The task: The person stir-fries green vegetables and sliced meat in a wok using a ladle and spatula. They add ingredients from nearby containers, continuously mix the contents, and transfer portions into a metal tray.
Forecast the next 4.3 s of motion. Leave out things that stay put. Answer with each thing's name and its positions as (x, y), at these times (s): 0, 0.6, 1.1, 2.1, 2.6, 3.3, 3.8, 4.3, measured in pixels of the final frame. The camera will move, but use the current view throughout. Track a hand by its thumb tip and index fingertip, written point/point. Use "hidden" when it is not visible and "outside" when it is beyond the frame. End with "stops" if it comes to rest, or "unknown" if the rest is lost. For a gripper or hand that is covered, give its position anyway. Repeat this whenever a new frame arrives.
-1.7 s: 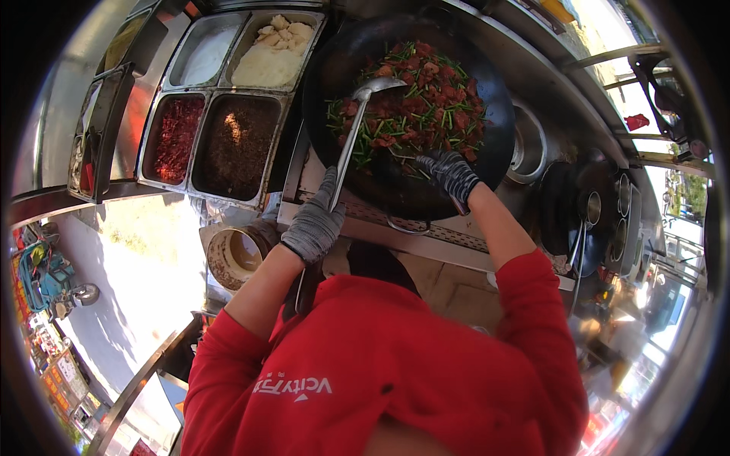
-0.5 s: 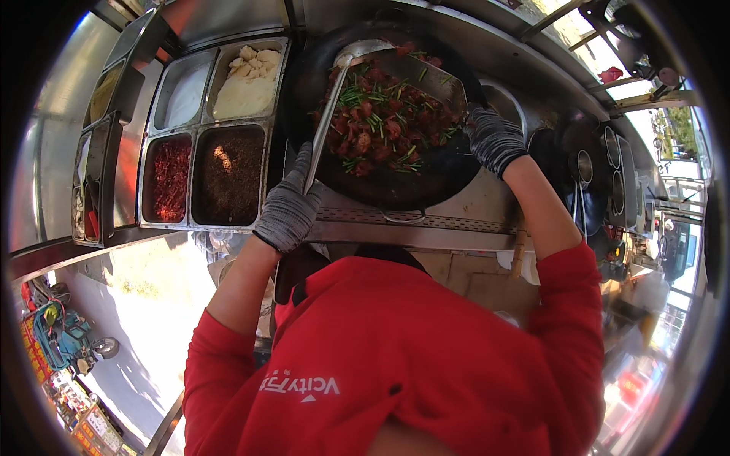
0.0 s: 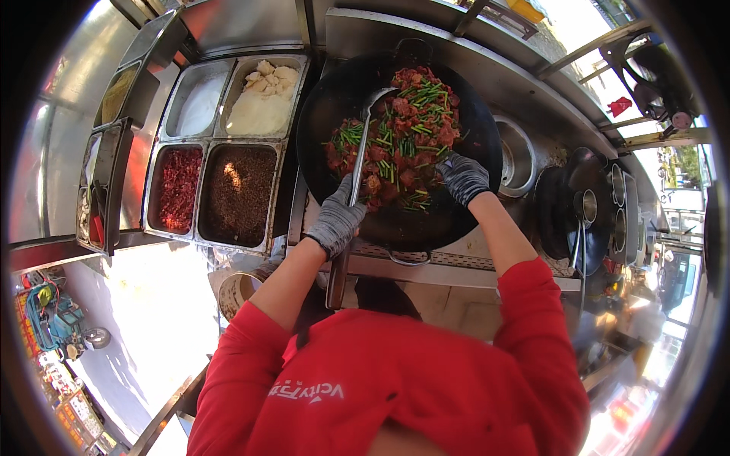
long steel ladle with wooden grip: (360, 160) (375, 151) (362, 166) (332, 197) (399, 173) (495, 444) stops
flat steel spatula with wooden handle: (436, 166) (459, 147) (456, 160) (465, 201) (451, 181) stops
empty rectangular steel tray: hidden hidden hidden hidden outside outside outside (479, 422)
left hand: (359, 208)/(348, 177) (351, 206)/(344, 169) (330, 219)/(330, 181) (257, 227)/(271, 188) (314, 190)/(318, 161) (446, 363)/(456, 358) (409, 421)/(415, 415) (434, 425)/(435, 403)
right hand: (445, 169)/(453, 164) (477, 178)/(482, 167) (466, 195)/(470, 179) (496, 224)/(494, 216) (454, 278)/(456, 273) (359, 428)/(353, 422) outside (444, 436)/(444, 431)

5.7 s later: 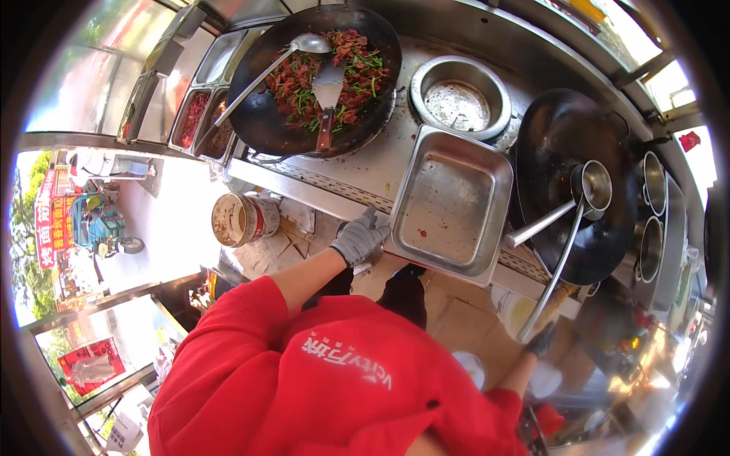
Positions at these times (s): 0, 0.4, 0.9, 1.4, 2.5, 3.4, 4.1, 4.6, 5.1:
long steel ladle with wooden grip: (253, 84) (253, 84) (277, 89) (276, 90) (276, 90) (273, 74) (248, 88) (248, 94) (246, 101)
flat steel spatula with wooden handle: (327, 97) (327, 97) (328, 86) (273, 80) (316, 77) hidden (317, 57) (321, 75) (312, 95)
empty rectangular steel tray: (452, 203) (433, 187) stops
left hand: (379, 227)/(370, 207) (224, 147)/(209, 124) (238, 126)/(229, 102) (247, 118)/(254, 116) (205, 144)/(205, 134) (255, 133)/(254, 119) (225, 149)/(227, 119) (228, 151)/(231, 122) (228, 161)/(231, 135)
right hand: (547, 322)/(544, 320) (430, 244)/(428, 239) (333, 120)/(367, 105) (297, 161)/(301, 144) (348, 129)/(358, 126) (375, 86)/(385, 82) (347, 73)/(358, 73) (337, 90)/(352, 89) (331, 99)/(347, 98)

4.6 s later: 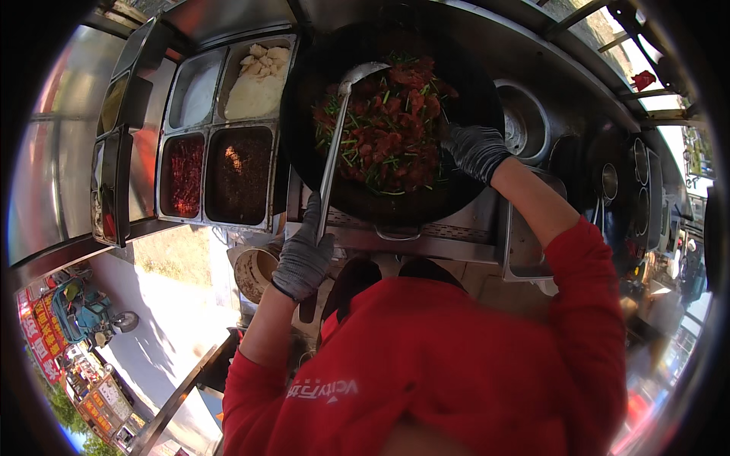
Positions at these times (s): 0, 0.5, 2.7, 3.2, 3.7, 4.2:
long steel ladle with wooden grip: (333, 148) (322, 156) (351, 132) (311, 160) (329, 143) (334, 134)
flat steel spatula with wooden handle: (440, 128) (420, 146) (441, 134) (431, 127) (404, 138) (420, 157)
left hand: (328, 232)/(314, 189) (324, 242)/(306, 204) (339, 208)/(329, 165) (316, 244)/(301, 207) (339, 227)/(322, 190) (311, 219)/(301, 181)
right hand: (449, 142)/(454, 136) (433, 148)/(440, 141) (456, 144)/(463, 138) (448, 149)/(457, 143) (411, 153)/(404, 141) (442, 201)/(421, 219)

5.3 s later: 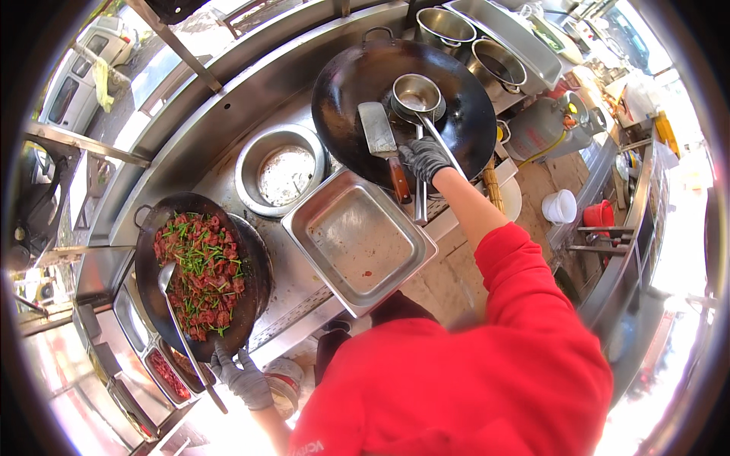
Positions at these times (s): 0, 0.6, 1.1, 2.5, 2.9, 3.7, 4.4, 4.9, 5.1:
long steel ladle with wooden grip: (182, 333) (180, 341) (184, 323) (186, 330) (177, 326) (189, 350) (195, 341) stops
perforated steel skimmer: (420, 165) (419, 119) (227, 212) (233, 312) (227, 320) (239, 321) (251, 325) stops
left hand: (237, 351)/(214, 339) (228, 384)/(205, 381) (208, 366)/(203, 364) (215, 371)/(202, 351) (205, 384)/(188, 365) (212, 396)/(205, 374) (204, 333)/(200, 332) (209, 306)/(205, 307) (206, 306)/(201, 306)
right hand: (401, 154)/(406, 151) (449, 132)/(438, 144) (277, 235)/(277, 227) (238, 306)/(247, 319) (236, 318)/(246, 329) (252, 330)/(266, 340) (266, 338)/(280, 347) (268, 347)/(280, 354) (267, 347)/(281, 354)

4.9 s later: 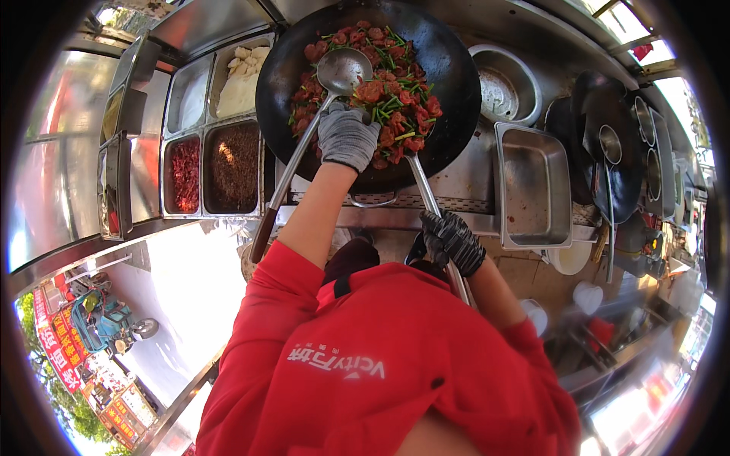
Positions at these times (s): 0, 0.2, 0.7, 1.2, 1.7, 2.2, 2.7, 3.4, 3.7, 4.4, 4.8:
long steel ladle with wooden grip: (302, 146) (302, 146) (302, 146) (302, 146) (309, 141) (285, 131) (295, 136) stops
perforated steel skimmer: (422, 185) (422, 180) (435, 170) (439, 171) (455, 113) (436, 129) (430, 135) stops
left hand: (376, 124)/(363, 121) (375, 121)/(363, 117) (363, 352)/(350, 379) (334, 315)/(292, 339) (287, 222)/(276, 215) (276, 210)/(262, 203) (225, 228)/(229, 236) (234, 247)/(230, 246) (238, 246)/(232, 246) stops
right hand: (424, 212)/(429, 229) (425, 211)/(433, 229) (433, 190)/(440, 204) (437, 189)/(441, 202) (471, 165)/(480, 158) (461, 200)/(462, 187) (416, 236)/(417, 233) (395, 183)/(394, 180) (390, 186)/(394, 187) (370, 185)/(376, 184) (377, 187)/(380, 186)

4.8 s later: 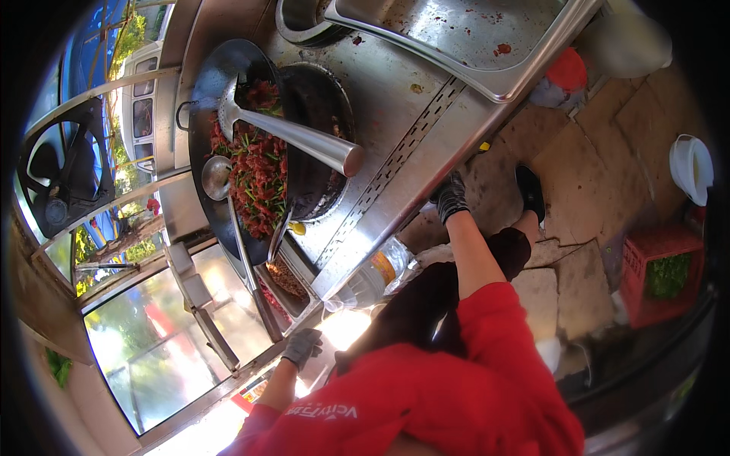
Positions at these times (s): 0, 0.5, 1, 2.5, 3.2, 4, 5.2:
left hand: (319, 331)/(320, 334) (337, 336)/(339, 331) (344, 333)/(345, 330) (329, 314)/(332, 313) (309, 288)/(311, 286) (319, 307)/(320, 301) (414, 393)/(421, 394)
right hand: (423, 177)/(428, 172) (474, 164)/(459, 170) (449, 184)/(443, 182) (432, 176)/(416, 174) (416, 168)/(400, 166) (420, 170)/(403, 168) (427, 174)/(419, 186)

